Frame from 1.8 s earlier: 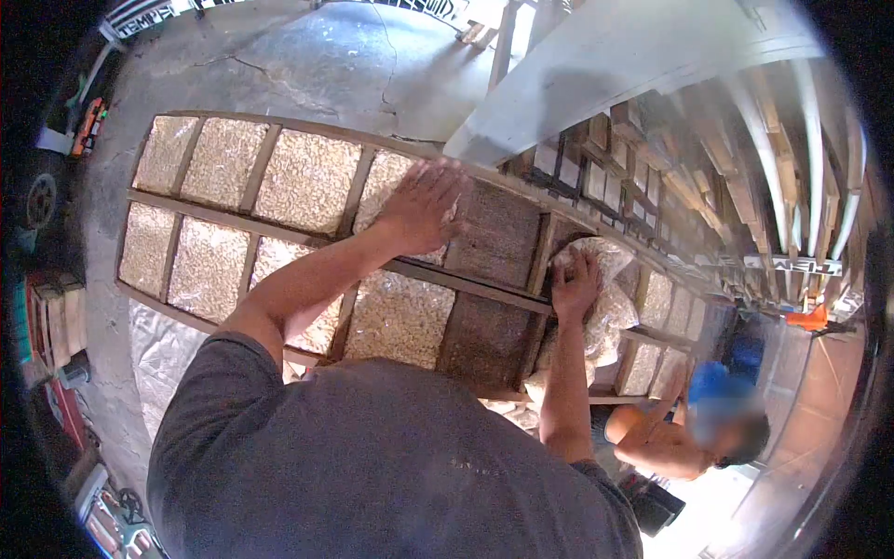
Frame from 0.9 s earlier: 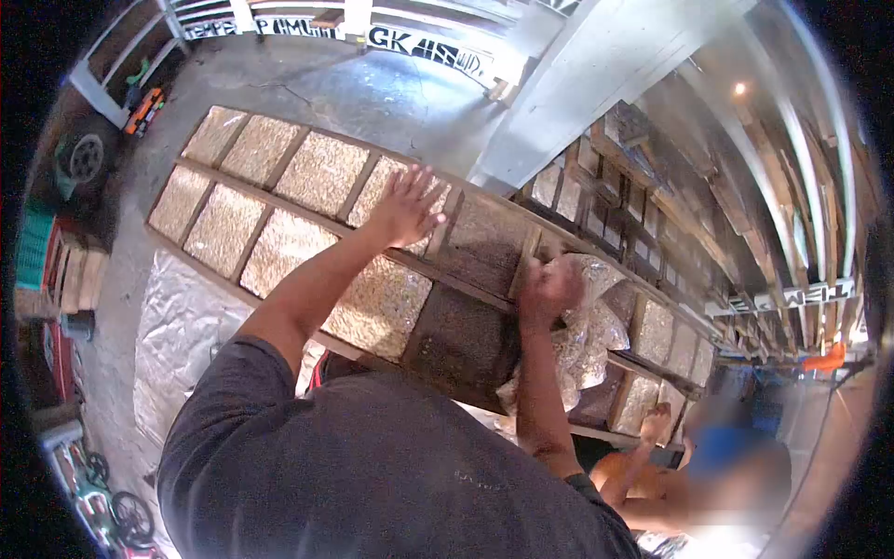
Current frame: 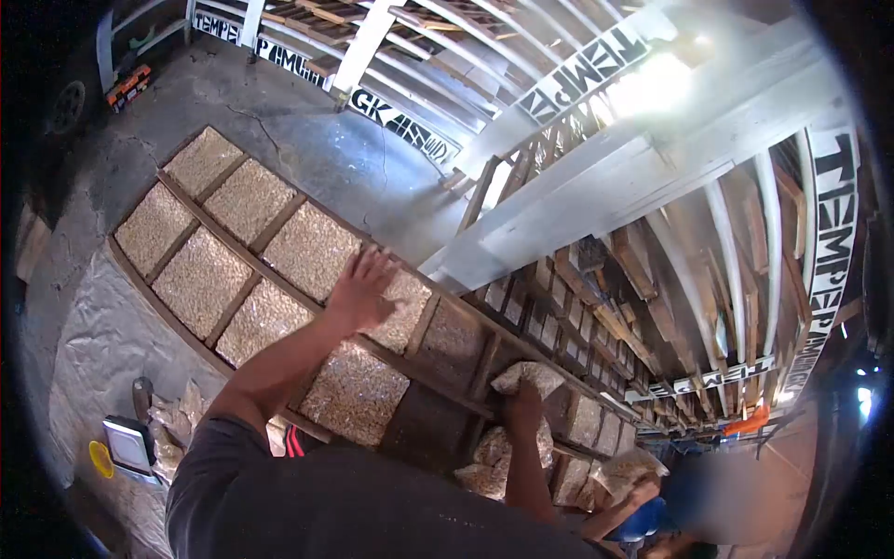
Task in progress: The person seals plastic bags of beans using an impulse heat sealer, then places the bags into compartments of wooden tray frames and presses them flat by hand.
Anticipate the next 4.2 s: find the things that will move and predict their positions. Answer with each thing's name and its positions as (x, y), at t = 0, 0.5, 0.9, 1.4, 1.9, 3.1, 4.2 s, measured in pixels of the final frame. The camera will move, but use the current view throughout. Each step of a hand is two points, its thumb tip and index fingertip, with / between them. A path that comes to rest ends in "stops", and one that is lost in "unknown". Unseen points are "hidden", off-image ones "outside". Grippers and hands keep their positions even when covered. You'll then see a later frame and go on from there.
clear plastic bag of beans: (528, 377) (487, 336) (347, 375) (390, 365) (374, 368) (373, 417) (365, 420)
left hand: (411, 303)/(402, 263) (460, 401)/(459, 341) (389, 447)/(383, 408) (372, 400)/(387, 382) (349, 367)/(380, 361) (376, 404)/(382, 382) (333, 394)/(339, 394)
right hand: (510, 395)/(524, 380) (494, 363)/(481, 355) (399, 394)/(392, 384) (431, 403)/(408, 387) (408, 393)/(418, 373) (406, 450)/(421, 425) (398, 378)/(406, 360)

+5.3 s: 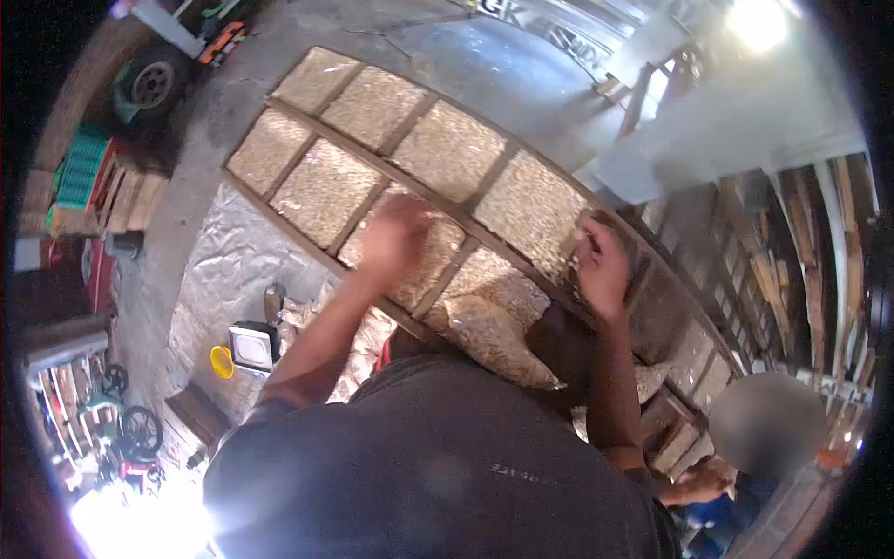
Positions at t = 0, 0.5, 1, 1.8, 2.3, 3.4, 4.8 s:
left hand: (425, 230)/(431, 215) (358, 230)/(363, 222) (350, 235)/(355, 233) (434, 232)/(444, 215) (514, 241)/(523, 230) (563, 264)/(561, 260) (543, 303)/(550, 302)
right hand: (577, 236)/(583, 223) (539, 270)/(529, 255) (508, 275)/(507, 257) (545, 306)/(537, 283) (558, 248)/(561, 239) (585, 297)/(596, 289) (558, 319)/(561, 316)

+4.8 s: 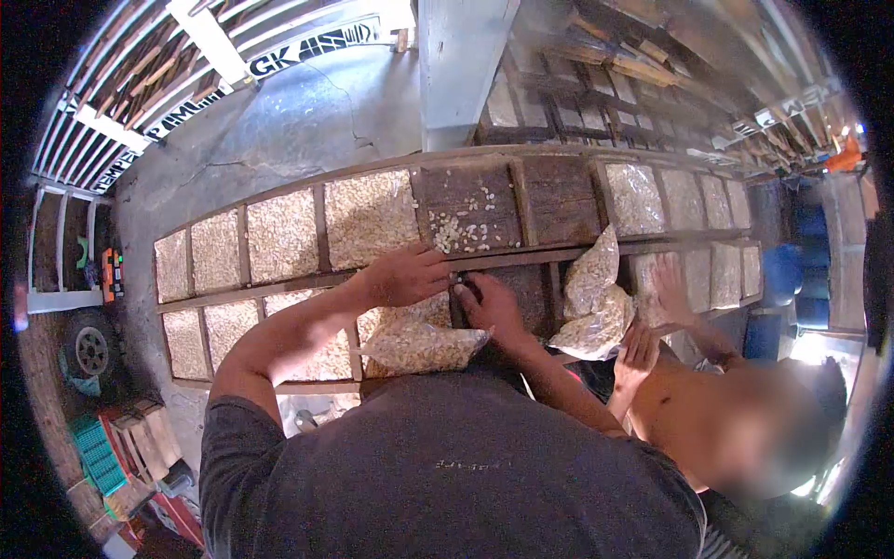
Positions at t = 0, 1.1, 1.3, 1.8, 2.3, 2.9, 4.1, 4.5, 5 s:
left hand: (433, 288)/(439, 282) (265, 224)/(256, 212) (249, 240)/(246, 232) (371, 235)/(371, 213) (246, 282)/(234, 284) (263, 272)/(254, 262) (360, 246)/(359, 231) (312, 262)/(295, 254) (300, 264)/(297, 266)
right hand: (459, 288)/(465, 281) (404, 197)/(397, 173) (402, 205)/(404, 188) (442, 175)/(422, 186) (446, 206)/(455, 190) (411, 225)/(415, 204) (469, 219)/(447, 221) (471, 204)/(470, 192) (422, 252)/(437, 233)

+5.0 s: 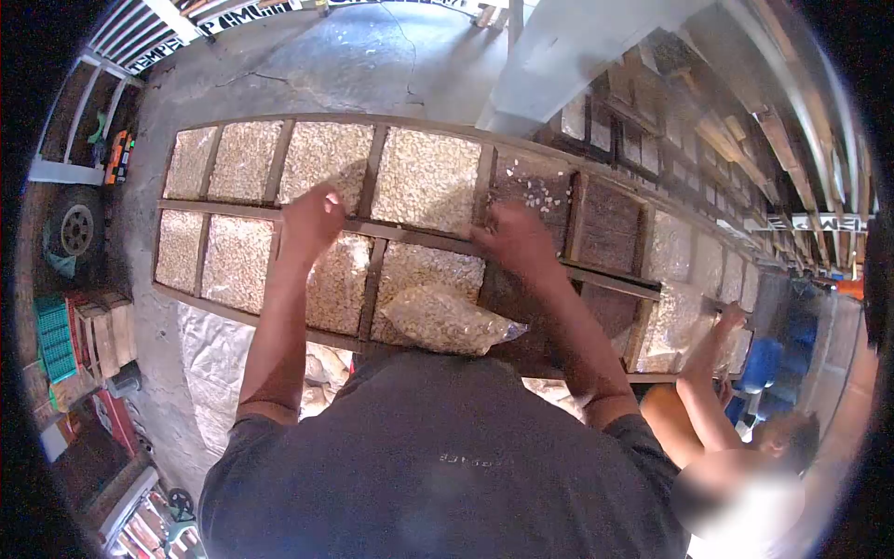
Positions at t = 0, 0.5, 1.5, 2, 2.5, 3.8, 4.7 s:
handful of loose beans: (528, 196) (528, 196) (528, 196) (528, 196) (538, 230) (537, 239) (518, 224)
left hand: (339, 201)/(335, 202) (441, 236)/(442, 234) (313, 201)/(303, 199) (345, 204)/(331, 188) (518, 196)/(531, 183) (513, 210)/(529, 206) (414, 310)/(403, 283)
right hand: (474, 231)/(492, 218) (473, 221)/(485, 206) (510, 239)/(516, 231) (527, 202)/(545, 179) (540, 200)/(553, 181) (521, 229)/(532, 210) (511, 232)/(514, 195)

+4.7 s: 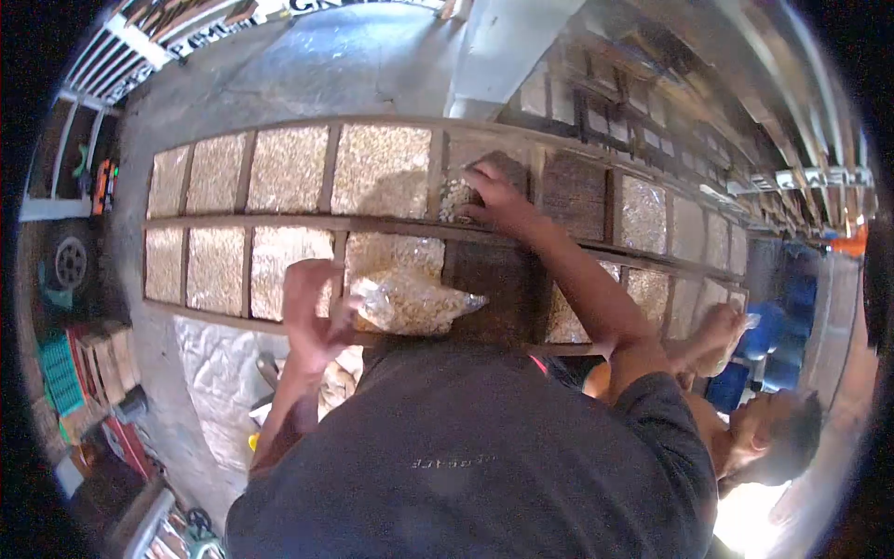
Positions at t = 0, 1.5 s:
clear plastic bag of beans: (412, 303) (386, 224)
left hand: (363, 290)/(349, 265) (340, 157)/(367, 175)
right hand: (467, 210)/(466, 174) (355, 162)/(357, 172)

